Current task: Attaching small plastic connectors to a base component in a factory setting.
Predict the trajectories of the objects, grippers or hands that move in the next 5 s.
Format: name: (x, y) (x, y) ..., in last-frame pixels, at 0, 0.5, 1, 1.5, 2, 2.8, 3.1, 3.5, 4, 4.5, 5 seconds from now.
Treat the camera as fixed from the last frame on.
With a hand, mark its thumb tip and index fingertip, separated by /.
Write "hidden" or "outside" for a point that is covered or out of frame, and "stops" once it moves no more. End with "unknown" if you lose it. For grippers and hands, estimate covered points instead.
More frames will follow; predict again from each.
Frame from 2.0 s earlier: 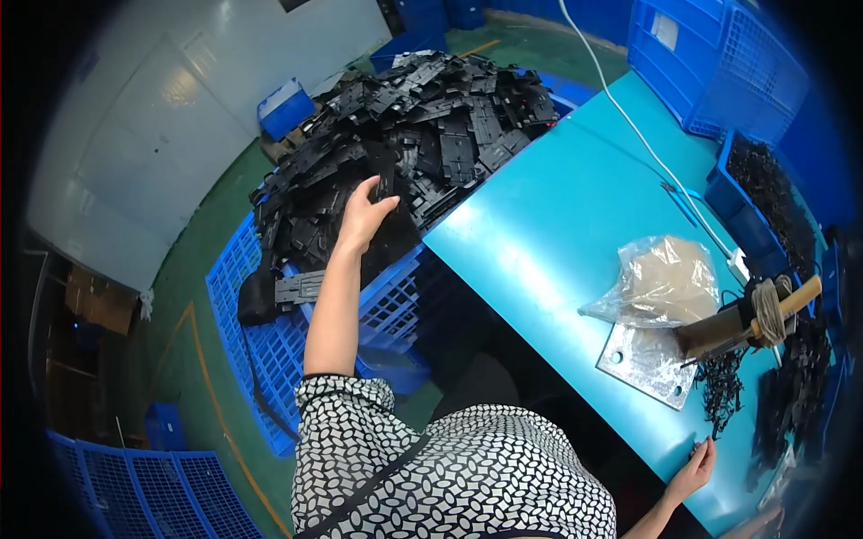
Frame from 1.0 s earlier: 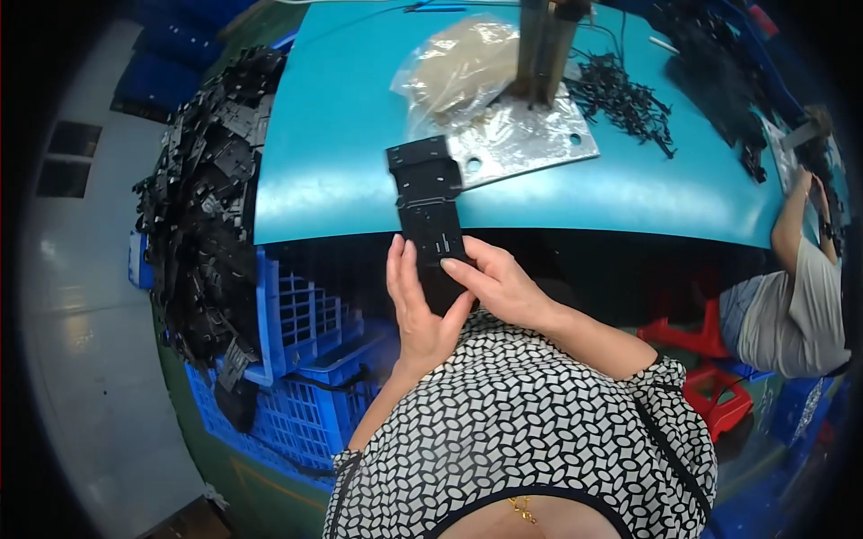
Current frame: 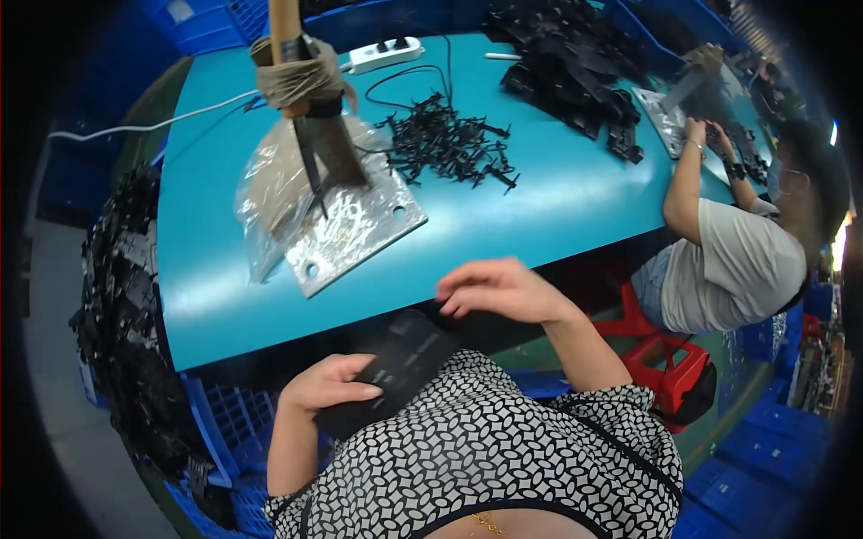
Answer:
black plastic chassis base: (388, 373) (321, 322) (329, 315) (357, 316) (378, 322) (379, 321) (382, 323) (377, 328) (371, 331) stops
small black plastic connector: hidden (517, 182) (483, 219) (460, 224) (371, 273) (368, 270) (369, 273) (370, 279) (369, 284) stops
left hand: (377, 395)/(394, 373) (302, 333)/(311, 302) (313, 322)/(312, 291) (354, 310)/(353, 291) (383, 317)/(367, 275) (371, 296)/(354, 270) (381, 301)/(366, 270) (379, 302)/(363, 269) (367, 301)/(360, 274) (342, 284)/(348, 276) (342, 282)/(351, 276)
right hand: (461, 295)/(442, 289) (516, 188)/(520, 176) (495, 203)/(503, 224) (474, 230)/(466, 213) (391, 283)/(372, 267) (391, 279)/(370, 264) (388, 283)/(372, 270) (391, 289)/(376, 276) (393, 292)/(374, 280) (392, 292)/(372, 273) (387, 295)/(375, 282)

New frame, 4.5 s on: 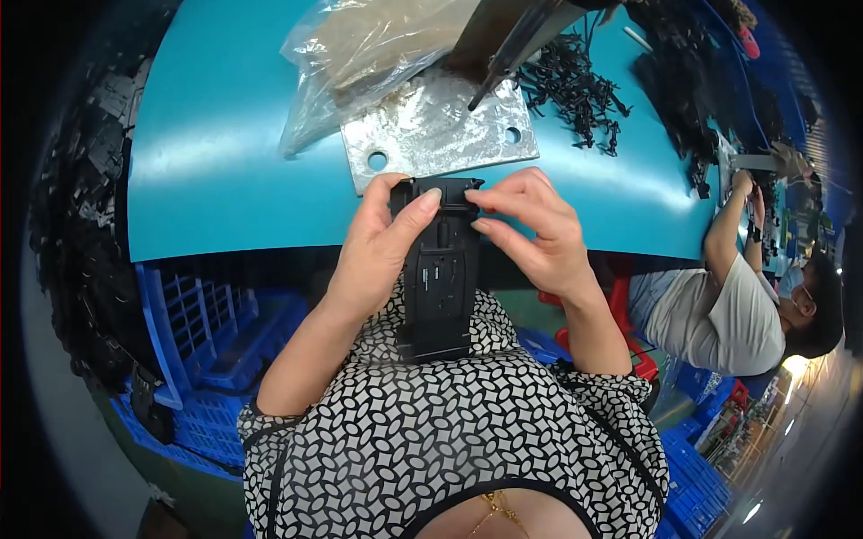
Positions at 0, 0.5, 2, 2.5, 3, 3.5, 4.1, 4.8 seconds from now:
black plastic chassis base: (441, 269) (438, 272) (440, 274) (439, 279) (420, 253) (471, 253) (470, 242) (472, 221)
small black plastic connector: (456, 208) (454, 213) (472, 222) (472, 228) (430, 174) hidden hidden hidden
left hand: (429, 196)/(428, 185) (432, 195)/(430, 186) (448, 226)/(420, 199) (455, 230)/(426, 205) (418, 179)/(403, 170) (432, 195)/(435, 182) (438, 159)/(453, 161) (449, 134)/(469, 137)
right hand: (485, 228)/(478, 198) (479, 229)/(473, 209) (491, 235)/(492, 221) (495, 240)/(491, 226) (437, 234)/(448, 179) (509, 182)/(475, 175) (516, 169)/(491, 161) (545, 160)/(514, 147)

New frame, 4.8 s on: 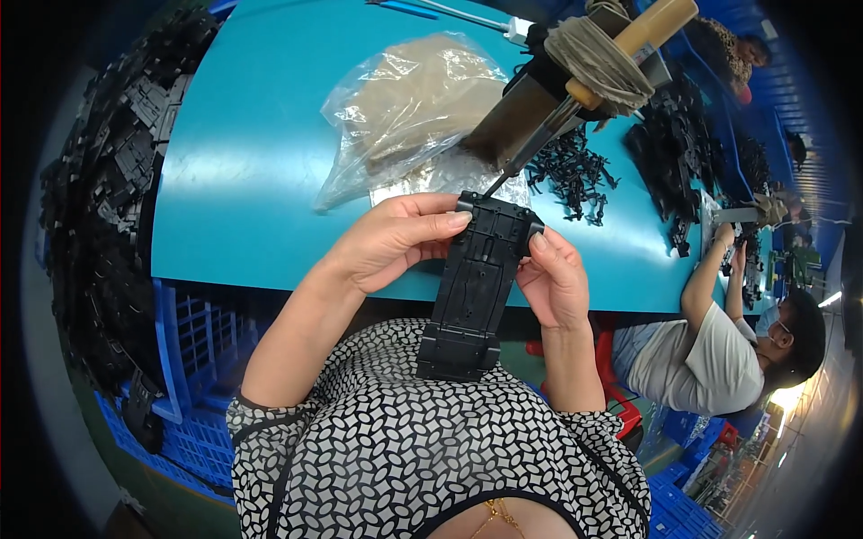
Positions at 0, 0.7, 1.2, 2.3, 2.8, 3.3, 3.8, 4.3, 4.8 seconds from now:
black plastic chassis base: (476, 286) (472, 285) (472, 283) (471, 284) (471, 285) (470, 285) (444, 280) (426, 273) (425, 270)
right hand: (538, 236)/(513, 223) (539, 240)/(515, 223) (540, 238)/(515, 222) (538, 241)/(515, 224) (538, 241)/(516, 222) (536, 241)/(516, 224) (514, 236)/(490, 224) (506, 227)/(478, 220) (507, 226)/(480, 221)

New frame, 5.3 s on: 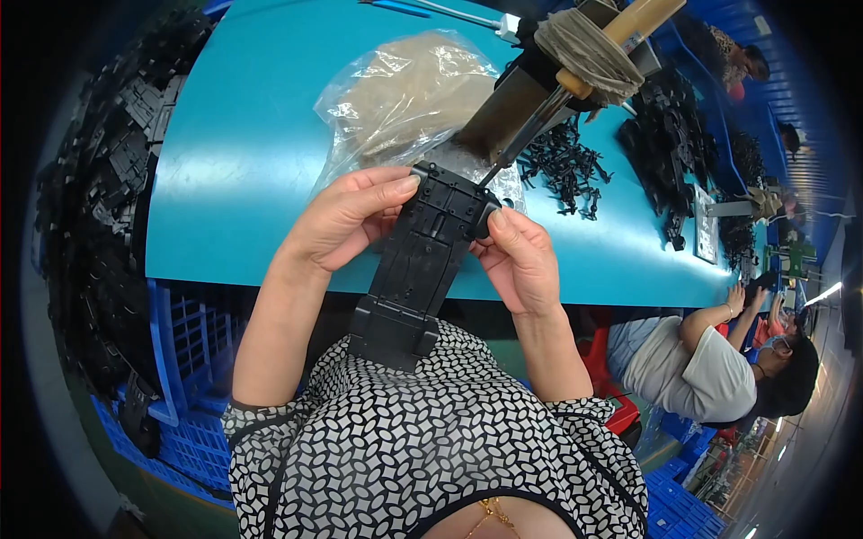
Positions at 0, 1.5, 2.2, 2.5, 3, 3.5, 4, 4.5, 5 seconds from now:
black plastic chassis base: (421, 265) (418, 264) (419, 263) (436, 262) (464, 257) stops
left hand: (408, 178)/(428, 179) (405, 176)/(427, 177) (404, 179)/(424, 180) (423, 175)/(436, 183) (467, 165)/(475, 175) (476, 164)/(481, 172) unknown
right hand: (502, 219)/(473, 212) (497, 215)/(471, 206) (496, 216)/(470, 210) (509, 207)/(485, 207) (550, 208)/(522, 201) (556, 208)/(526, 204) stops

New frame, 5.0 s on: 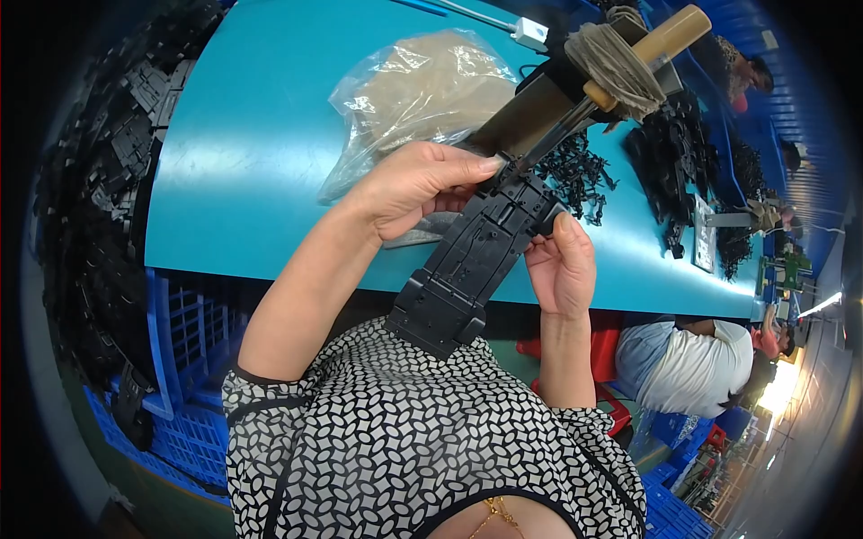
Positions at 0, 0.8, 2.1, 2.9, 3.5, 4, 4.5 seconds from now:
black plastic chassis base: (475, 256) (474, 254) (474, 253) (454, 249) (434, 223) stops
left hand: (497, 162)/(499, 177) (496, 162)/(500, 177) (495, 165)/(501, 176) (473, 165)/(476, 177) (454, 132)/(461, 152) (461, 125)/(461, 146) (456, 129)/(461, 145)

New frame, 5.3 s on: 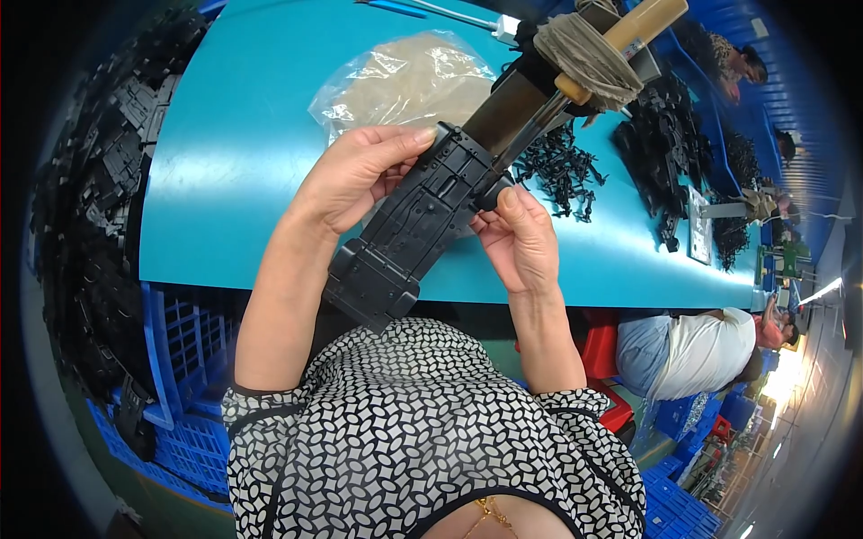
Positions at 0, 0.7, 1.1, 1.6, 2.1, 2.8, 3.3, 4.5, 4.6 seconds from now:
black plastic chassis base: (415, 225) (418, 222) (417, 225) (413, 274) (669, 172) hidden hidden hidden hidden
black plastic chassis base: hidden hidden hidden hidden hidden (116, 287) (109, 273) (312, 293) (328, 288)
left hand: (427, 130)/(439, 142) (426, 132)/(439, 140) (427, 136)/(438, 143) (409, 194)/(416, 186) (265, 244)/(284, 227) (107, 281)/(94, 293) (116, 255)/(84, 274) (284, 265)/(321, 242) (314, 270)/(324, 238)
right hand: (510, 194)/(497, 193) (509, 197)/(493, 187) (508, 200)/(491, 190) (486, 241)/(481, 231) (695, 211)/(688, 202) (513, 350)/(509, 357) outside outside (622, 413)/(660, 398)

